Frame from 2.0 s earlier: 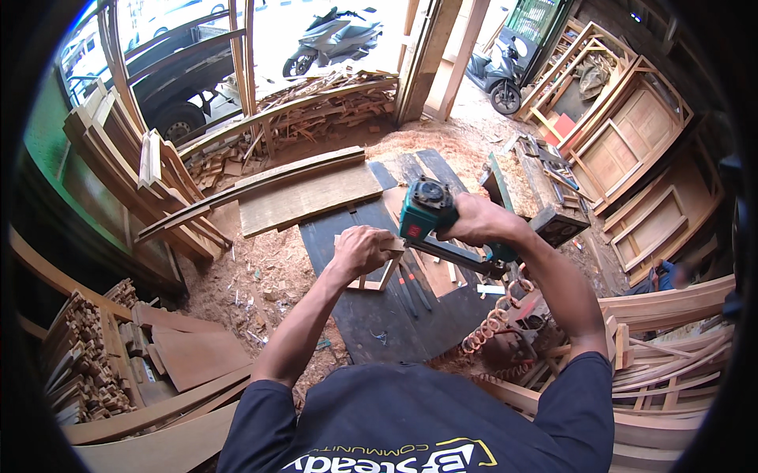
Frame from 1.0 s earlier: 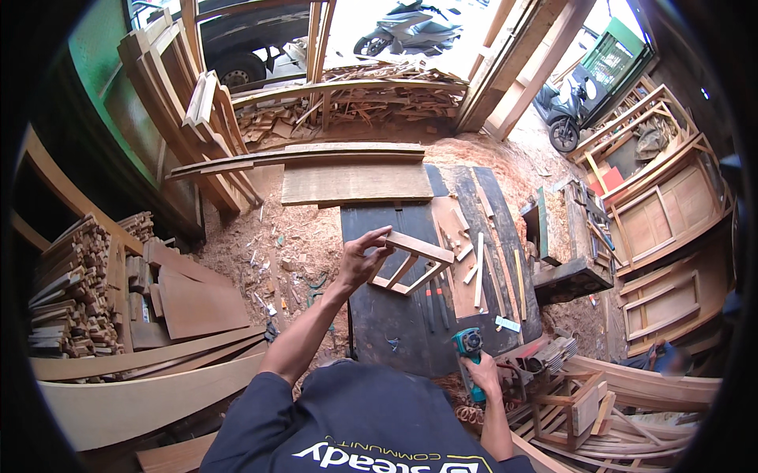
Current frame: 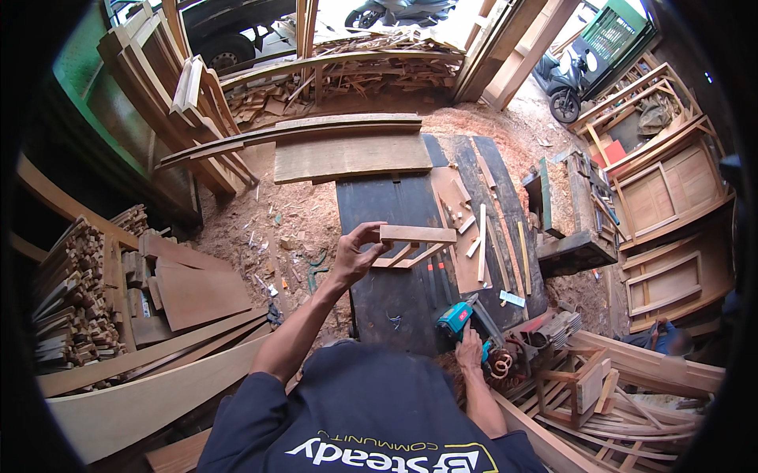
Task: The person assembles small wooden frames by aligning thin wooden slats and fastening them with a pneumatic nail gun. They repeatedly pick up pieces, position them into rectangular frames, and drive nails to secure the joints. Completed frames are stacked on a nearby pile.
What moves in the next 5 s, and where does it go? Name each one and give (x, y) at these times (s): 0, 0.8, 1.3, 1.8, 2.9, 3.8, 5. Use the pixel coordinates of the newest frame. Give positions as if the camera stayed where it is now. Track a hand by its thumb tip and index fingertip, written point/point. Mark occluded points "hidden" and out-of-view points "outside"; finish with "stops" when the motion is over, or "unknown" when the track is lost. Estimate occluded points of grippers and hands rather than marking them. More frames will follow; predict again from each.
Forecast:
teal pneumatic nail gun: (467, 325) (462, 330) (462, 330) (462, 330) (462, 330) (462, 330) (486, 250)
left hand: (385, 242)/(384, 226) (383, 242)/(389, 235) (386, 242)/(388, 231) (386, 240)/(390, 230) (385, 236)/(391, 231) (401, 239)/(397, 223) (402, 242)/(396, 210)
right hand: (458, 342)/(469, 320) (408, 249)/(407, 215) (411, 238)/(410, 218) (413, 236)/(411, 219) (412, 235)/(411, 219) (426, 244)/(441, 207) (484, 280)/(488, 252)

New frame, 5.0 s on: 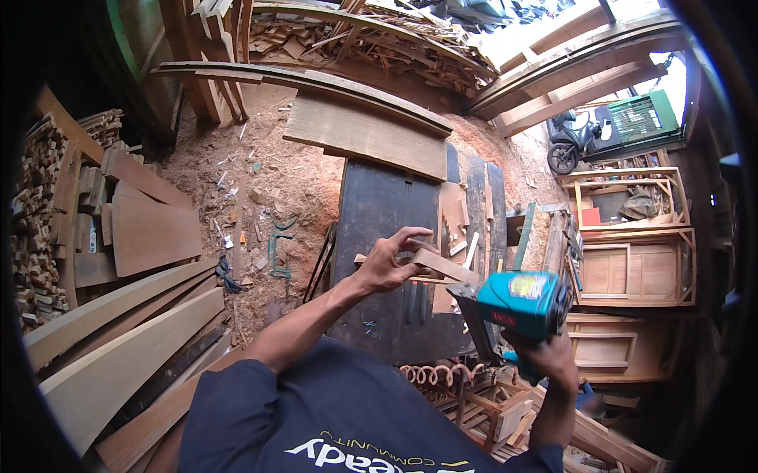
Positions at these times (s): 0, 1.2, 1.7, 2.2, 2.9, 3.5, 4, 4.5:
teal pneumatic nail gun: (518, 313) (488, 273) (487, 273) (515, 293) (434, 354) (432, 363) stops
small wooden slat frame: (429, 266) (417, 262) (419, 263) (425, 263) (422, 241) (420, 245) stops
left hand: (423, 265)/(429, 231) (421, 267)/(429, 233) (423, 266)/(429, 235) (422, 264)/(428, 234) (436, 222)/(434, 209) (431, 225)/(430, 216) (431, 228)/(432, 213) (426, 228)/(426, 209)
right hand: (504, 337)/(511, 310) (487, 298)/(485, 273) (484, 299)/(482, 275) (505, 316)/(507, 287) (433, 361)/(442, 345) (433, 322)/(443, 309) (450, 235)/(453, 221) (443, 229)/(451, 221)

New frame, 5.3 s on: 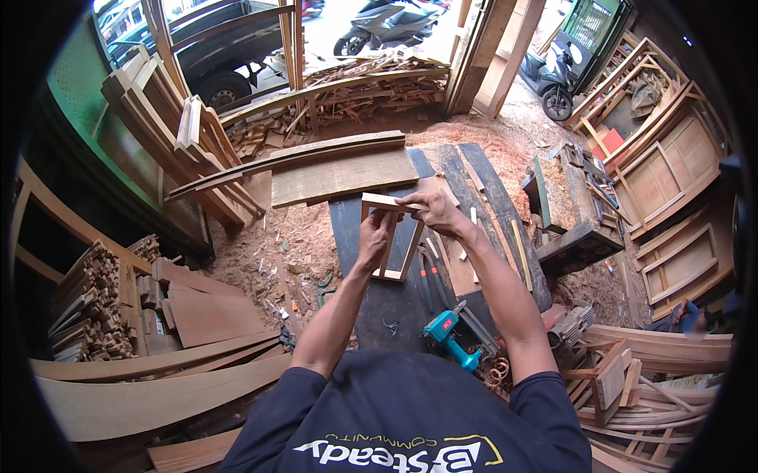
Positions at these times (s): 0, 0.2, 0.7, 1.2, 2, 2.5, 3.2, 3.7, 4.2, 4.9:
teal pneumatic nail gun: (454, 337) (454, 337) (454, 337) (454, 337) (454, 337) (454, 337) (454, 337) (453, 336) (467, 324) (432, 195)
left hand: (391, 209)/(398, 206) (393, 212)/(397, 208) (396, 213)/(399, 210) (380, 209)/(397, 208) (373, 205)/(395, 213) (372, 246)/(369, 236) (387, 234)/(381, 225) stops
right hand: (415, 218)/(397, 200) (417, 219)/(397, 203) (423, 220)/(399, 206) (418, 219)/(400, 207) (415, 228)/(410, 205) (394, 228)/(393, 209) (404, 220)/(410, 190) (451, 346)/(465, 324) (464, 331)/(474, 321) (434, 197)/(452, 195)

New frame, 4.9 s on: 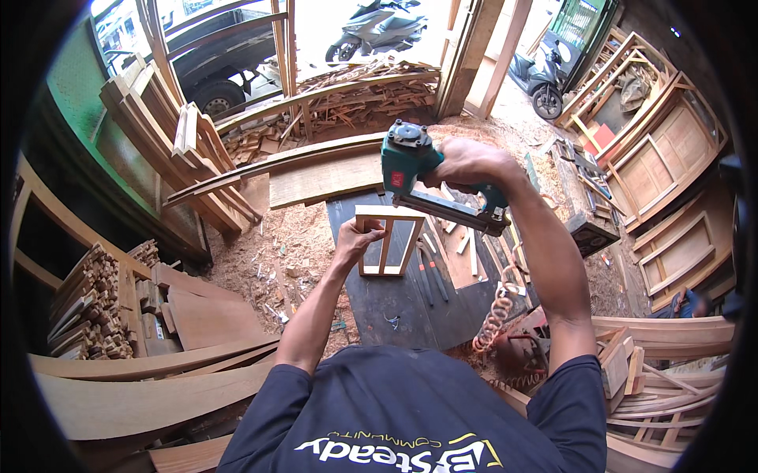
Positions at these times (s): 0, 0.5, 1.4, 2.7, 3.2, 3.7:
teal pneumatic nail gun: (429, 175) (421, 181) (420, 181) (463, 238) (475, 345) (480, 343)
small wooden slat frame: (386, 241) (386, 242) (386, 241) (385, 233) (366, 238) (357, 239)
left hand: (384, 231)/(379, 226) (384, 232)/(380, 227) (384, 231)/(380, 226) (377, 210)/(374, 209) (343, 188)/(348, 193) (309, 199)/(325, 201)
right hand: (430, 184)/(446, 182) (420, 189)/(433, 187) (421, 192)/(433, 188) (457, 254)/(468, 247) (470, 356)/(478, 349) (476, 353)/(483, 344)

